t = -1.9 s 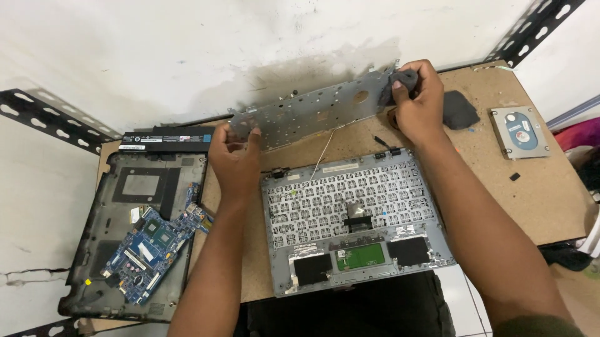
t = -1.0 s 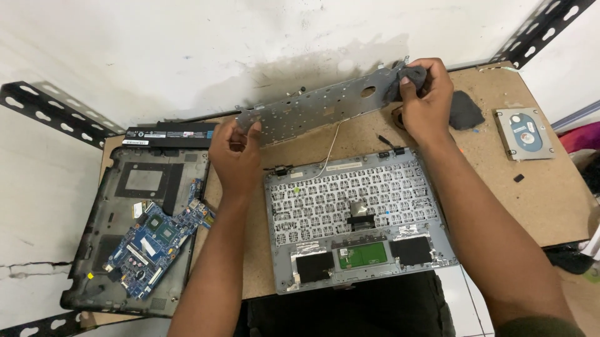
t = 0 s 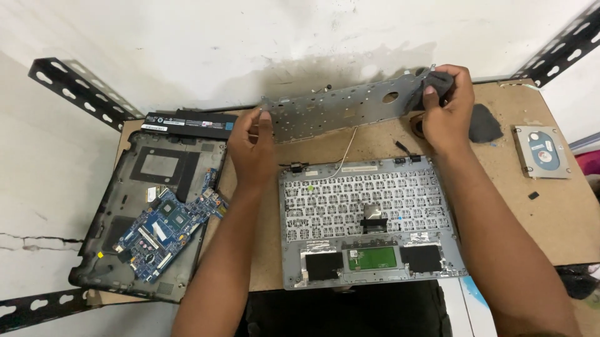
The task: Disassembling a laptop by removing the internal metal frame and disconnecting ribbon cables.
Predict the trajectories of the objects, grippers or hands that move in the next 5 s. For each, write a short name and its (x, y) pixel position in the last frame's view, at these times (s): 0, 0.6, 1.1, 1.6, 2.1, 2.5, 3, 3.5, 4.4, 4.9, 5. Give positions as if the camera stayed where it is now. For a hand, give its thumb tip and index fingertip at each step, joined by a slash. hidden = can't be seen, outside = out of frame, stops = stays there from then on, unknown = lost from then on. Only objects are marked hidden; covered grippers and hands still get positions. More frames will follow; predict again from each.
perforated gray metal plate: (345, 108) (347, 108) (340, 108) (332, 108) (329, 106) (341, 104) (340, 105) (338, 106) (340, 106) stops
dark gray cloth: (434, 88) (432, 88) (448, 79) (425, 91) (329, 106) (336, 113) (355, 107) (309, 114) (295, 113) stops
left hand: (265, 114)/(266, 109) (255, 114)/(263, 109) (257, 116)/(270, 119) (256, 118)/(263, 108) (262, 118)/(264, 109) (263, 119)/(262, 110) (269, 119)/(265, 110) (270, 120)/(265, 109) (273, 122)/(269, 111) (272, 127)/(256, 110) (284, 132)/(276, 117)
right hand: (430, 90)/(436, 71) (431, 90)/(434, 75) (449, 78)/(460, 68) (421, 91)/(432, 78) (329, 115)/(328, 95) (338, 120)/(332, 109) (358, 112)/(358, 89) (314, 114)/(317, 104) (303, 113)/(302, 107) (305, 117)/(304, 117) (304, 116)/(305, 116)

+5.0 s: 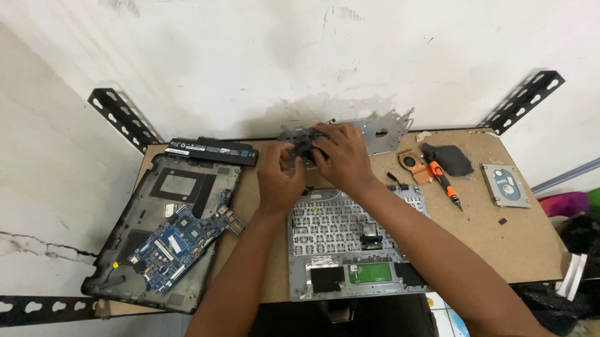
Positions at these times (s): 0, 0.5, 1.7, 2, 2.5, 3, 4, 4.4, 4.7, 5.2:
dark gray cloth: (304, 143) (305, 147) (297, 143) (298, 142) (302, 144) (304, 142) (321, 151) (362, 145) stops
left hand: (296, 158)/(292, 145) (305, 159)/(303, 154) (290, 150)/(284, 146) (292, 152)/(289, 152) (298, 154)/(296, 154) (287, 148)/(273, 142) (297, 149)/(289, 148) stops
right hand: (314, 146)/(315, 146) (313, 151)/(312, 147) (309, 146)/(312, 141) (310, 149)/(310, 140) (308, 159)/(311, 143) (312, 155)/(314, 145) (333, 156)/(337, 155) (365, 157)/(367, 138) (357, 151)/(361, 121) (363, 150)/(361, 127)

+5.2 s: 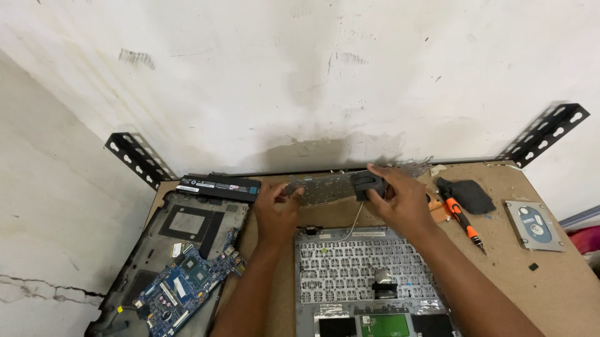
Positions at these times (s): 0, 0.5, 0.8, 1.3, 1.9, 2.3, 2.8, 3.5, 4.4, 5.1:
dark gray cloth: (368, 184) (370, 185) (372, 186) (373, 187) (372, 188) (367, 188) (392, 185) (396, 185) (425, 175) (436, 178)
right hand: (370, 190)/(367, 166) (373, 185)/(365, 170) (378, 183)/(365, 172) (375, 185)/(366, 170) (374, 187)/(366, 168) (368, 194)/(364, 161) (391, 191)/(401, 156) (395, 189)/(403, 179) (424, 179)/(435, 177) (423, 175)/(427, 164)

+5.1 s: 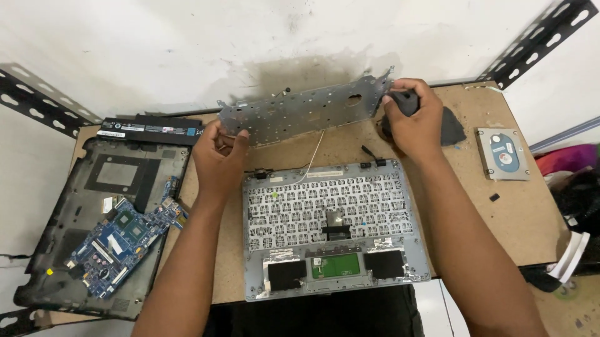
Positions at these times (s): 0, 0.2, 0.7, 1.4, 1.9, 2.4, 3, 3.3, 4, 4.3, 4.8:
dark gray cloth: (401, 105) (404, 106) (424, 100) (384, 108) (379, 109) (385, 111) (370, 116) (386, 109) (383, 109) (379, 114) (374, 114)
right hand: (387, 102)/(392, 87) (390, 97)/(393, 89) (409, 107)/(437, 81) (374, 114)/(385, 93) (370, 116)/(380, 102) (386, 111)/(387, 100) (364, 116)/(373, 101) (391, 113)/(390, 99) (386, 114)/(389, 102) (380, 117)/(383, 102) (377, 117)/(382, 105)

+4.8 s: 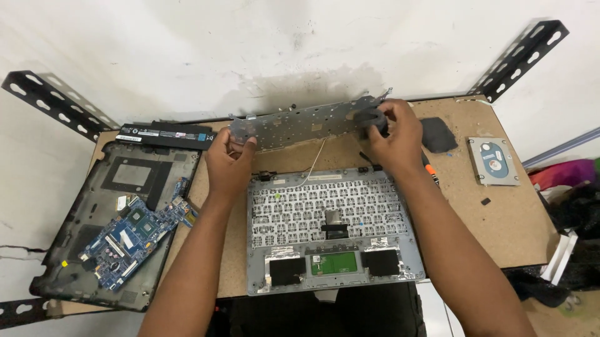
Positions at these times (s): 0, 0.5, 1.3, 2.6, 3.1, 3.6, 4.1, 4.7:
perforated gray metal plate: (308, 124) (307, 125) (308, 127) (310, 126) (310, 128) (316, 136) stops
dark gray cloth: (370, 122) (365, 127) (366, 126) (388, 115) (420, 105) (410, 125) (416, 148) (406, 155)
left hand: (250, 142)/(247, 141) (246, 142)/(243, 144) (249, 142)/(247, 144) (249, 144)/(249, 143) (253, 142)/(251, 141) (271, 144)/(254, 135) (273, 142)/(257, 141) (275, 140)/(258, 142)
right hand: (373, 125)/(378, 113) (370, 127)/(374, 122) (369, 123)/(370, 120) (387, 111)/(392, 105) (413, 106)/(430, 87) (420, 105)/(435, 109) (405, 126)/(397, 104) (384, 128)/(386, 116)

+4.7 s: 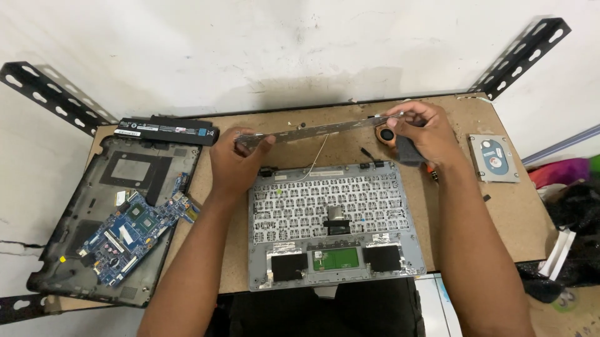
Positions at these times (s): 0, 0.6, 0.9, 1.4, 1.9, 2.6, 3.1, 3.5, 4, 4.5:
perforated gray metal plate: (321, 129) (320, 130) (320, 130) (320, 128) (319, 127) (314, 117) (314, 117) (312, 121) (312, 127) (309, 130)
dark gray cloth: (409, 151) (399, 152) (399, 152) (401, 148) (399, 146) (388, 144) (395, 143) (396, 141) (397, 147) (371, 156)
left hand: (277, 135)/(259, 137) (274, 135)/(258, 137) (276, 135)/(259, 137) (274, 133)/(258, 140) (268, 130)/(256, 142) (243, 128)/(241, 126) (229, 122)/(242, 130) (223, 119)/(232, 130) (240, 132)/(236, 128) (239, 132)/(239, 129)
right hand: (387, 123)/(389, 112) (378, 131)/(381, 118) (380, 127)/(382, 116) (385, 118)/(388, 109) (388, 114)/(391, 107) (388, 107)/(393, 95) (399, 99)/(386, 105) (403, 93)/(390, 109) (378, 107)/(376, 122) (372, 117)/(367, 118)

